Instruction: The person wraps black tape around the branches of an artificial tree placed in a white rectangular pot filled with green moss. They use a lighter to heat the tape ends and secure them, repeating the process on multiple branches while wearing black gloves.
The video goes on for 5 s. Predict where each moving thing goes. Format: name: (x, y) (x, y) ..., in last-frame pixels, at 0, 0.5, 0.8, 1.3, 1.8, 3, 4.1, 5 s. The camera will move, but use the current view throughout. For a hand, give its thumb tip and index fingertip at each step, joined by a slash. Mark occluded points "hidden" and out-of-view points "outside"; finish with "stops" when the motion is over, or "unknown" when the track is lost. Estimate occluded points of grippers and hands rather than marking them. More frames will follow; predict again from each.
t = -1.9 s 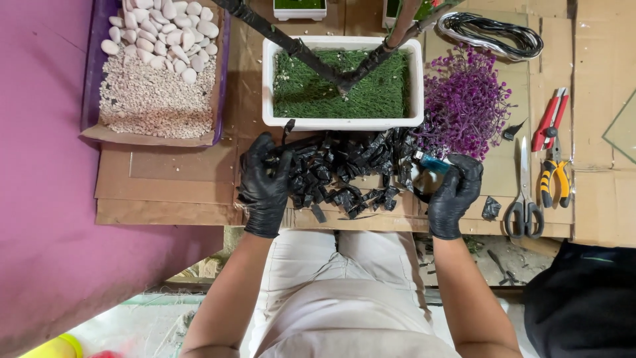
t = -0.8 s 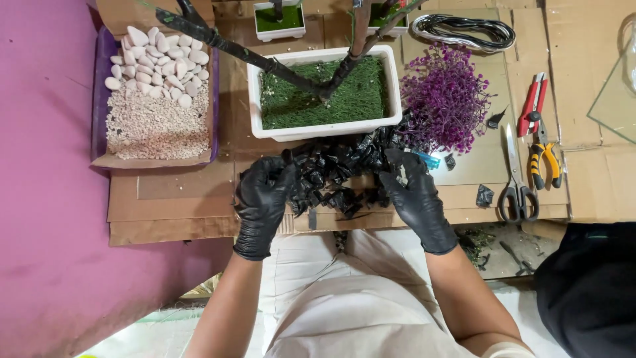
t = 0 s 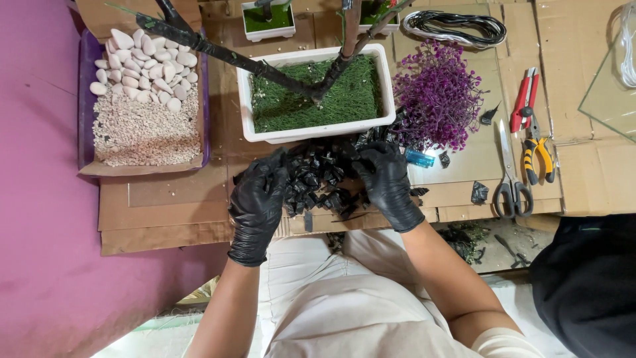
black tape strip: hidden (359, 149) (352, 151) (334, 162) (374, 142) (292, 159) (290, 173) (350, 175)
left hand: (290, 164)/(282, 153) (334, 171)/(335, 148) (340, 153)/(334, 135) (299, 175)/(290, 153) (323, 152)/(314, 125) (276, 161)/(273, 152) (282, 144)/(284, 135) (343, 158)/(358, 145)
right hand: (354, 163)/(359, 158) (371, 146)/(375, 134) (375, 154)/(379, 140) (375, 169)/(378, 154) (389, 134)/(400, 116) (478, 97)/(478, 91) (357, 172)/(361, 133) (355, 198)/(343, 187)

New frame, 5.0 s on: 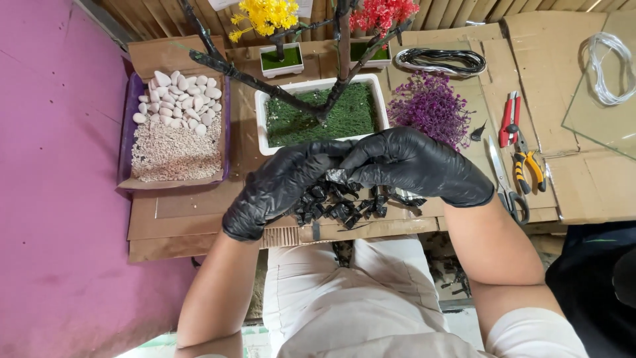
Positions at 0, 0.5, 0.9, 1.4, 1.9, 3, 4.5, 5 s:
black tape strip: (343, 159) (358, 162) (361, 201) (330, 151) (327, 149) (342, 148) (351, 152) (345, 136)
left hand: (336, 144)/(349, 137) (352, 169)/(352, 158) (356, 207)/(359, 196) (297, 156)/(295, 154) (302, 142)/(295, 133) (351, 115)/(354, 106) (344, 136)/(340, 127) (340, 125)/(334, 114)
right hand: (348, 178)/(338, 169) (363, 176)/(357, 170) (365, 209)/(359, 198) (380, 146)/(377, 141) (341, 145)/(336, 144) (333, 168)/(346, 141) (366, 160)/(362, 146) (351, 143)/(355, 131)

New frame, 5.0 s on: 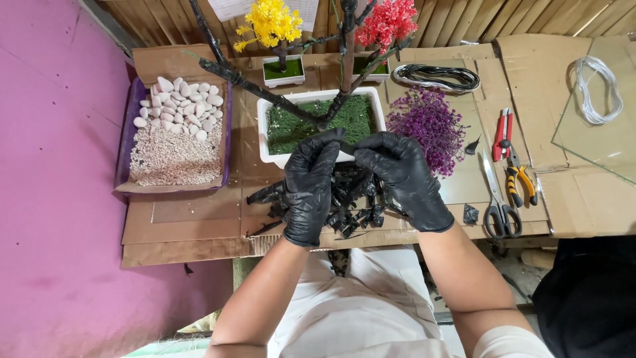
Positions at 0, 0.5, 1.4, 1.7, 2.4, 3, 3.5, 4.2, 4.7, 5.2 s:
black tape strip: (347, 148) (345, 114) (350, 104) (357, 102) (360, 98) (363, 88) (360, 81) (346, 71) (333, 74) (310, 74)
left hand: (342, 138)/(337, 127) (328, 95)/(325, 89) (340, 79)/(335, 73) (332, 76)/(332, 72) (339, 81)/(337, 74) (342, 93)/(337, 83) (343, 99)/(339, 86) (340, 94)/(340, 81) (338, 96)/(338, 85) (344, 93)/(341, 85)
right hand: (353, 155)/(357, 144) (350, 120)/(356, 112) (357, 113)/(360, 110) (368, 106)/(370, 103) (373, 101)/(374, 98) (380, 82)/(380, 80) (374, 41)/(370, 61) (340, 47)/(346, 54) (350, 90)/(320, 51) (321, 31)/(323, 15)

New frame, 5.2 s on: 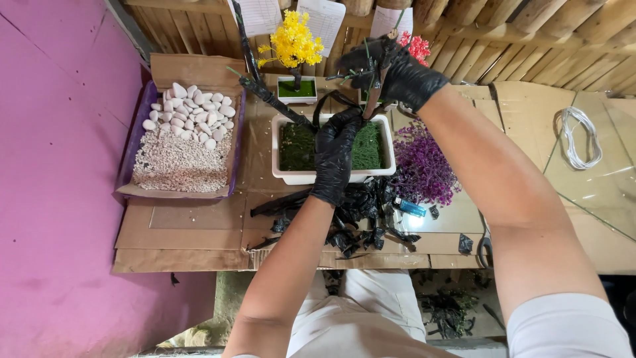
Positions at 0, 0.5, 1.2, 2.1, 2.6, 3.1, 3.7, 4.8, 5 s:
black tape strip: (331, 97) (329, 105) (337, 116) (335, 126) (361, 136) (388, 131) (394, 140) (385, 138) (390, 129)
left hand: (361, 119)/(359, 110) (361, 126)/(357, 118) (352, 129)/(356, 121) (320, 136)/(333, 128) (353, 131)/(343, 124) (364, 117)/(362, 107) (371, 115)/(364, 109) (357, 117)/(354, 111) (356, 117)/(353, 110)
right hand: (350, 61)/(351, 47) (334, 126)/(331, 147) (295, 65)/(301, 84) (328, 127)/(332, 146) (370, 155)/(370, 157) (411, 147)/(397, 141) (426, 170)/(417, 159) (401, 150)/(400, 143) (415, 135)/(414, 129)

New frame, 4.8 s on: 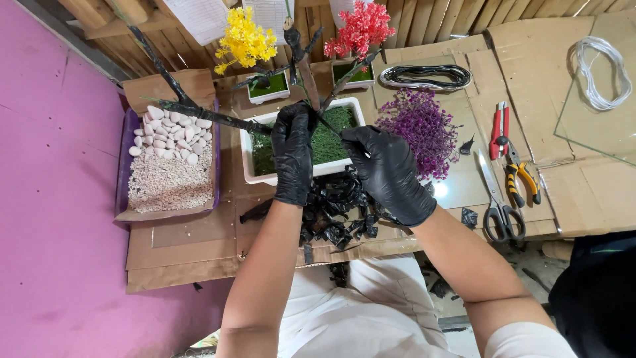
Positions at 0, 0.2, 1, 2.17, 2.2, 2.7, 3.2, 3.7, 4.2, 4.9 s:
black tape strip: (333, 129) (337, 118) (333, 95) (304, 68) (303, 68) (304, 81) (306, 110) (305, 128) (304, 135) (326, 116)
left hand: (306, 111)/(302, 104) (305, 111)/(301, 104) (294, 86)/(295, 82) (280, 94)/(296, 82) (282, 92)/(298, 82) (248, 73)/(269, 63) (262, 119)/(269, 103) (314, 156)/(297, 142) (323, 177)/(310, 162) (325, 151)/(323, 145)
right hand: (344, 141)/(339, 135) (357, 122)/(353, 117) (342, 83)/(342, 80) (300, 52)/(301, 43) (301, 53)/(302, 46) (328, 67)/(314, 44) (361, 120)/(346, 107) (313, 155)/(307, 141) (290, 127)/(300, 139) (335, 129)/(333, 118)

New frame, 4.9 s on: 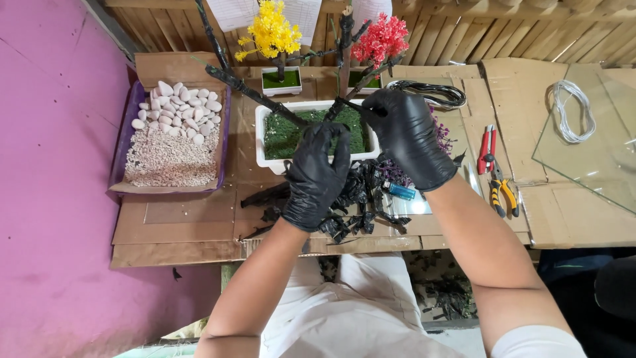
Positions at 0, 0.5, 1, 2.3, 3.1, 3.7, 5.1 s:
black tape strip: (353, 105) (355, 93) (340, 78) (330, 93) (334, 109) (339, 109) (343, 73)
left hand: (348, 137)/(346, 132) (325, 83)/(327, 77) (319, 80)/(329, 74) (272, 75)/(280, 73) (337, 128)/(327, 126) (355, 130)/(344, 134) (324, 74)/(342, 64)
right hand: (359, 118)/(359, 108) (368, 86)/(366, 88) (345, 74)/(343, 65) (389, 95)/(384, 73) (350, 134)/(350, 119) (340, 115)/(345, 102) (349, 65)/(346, 59)

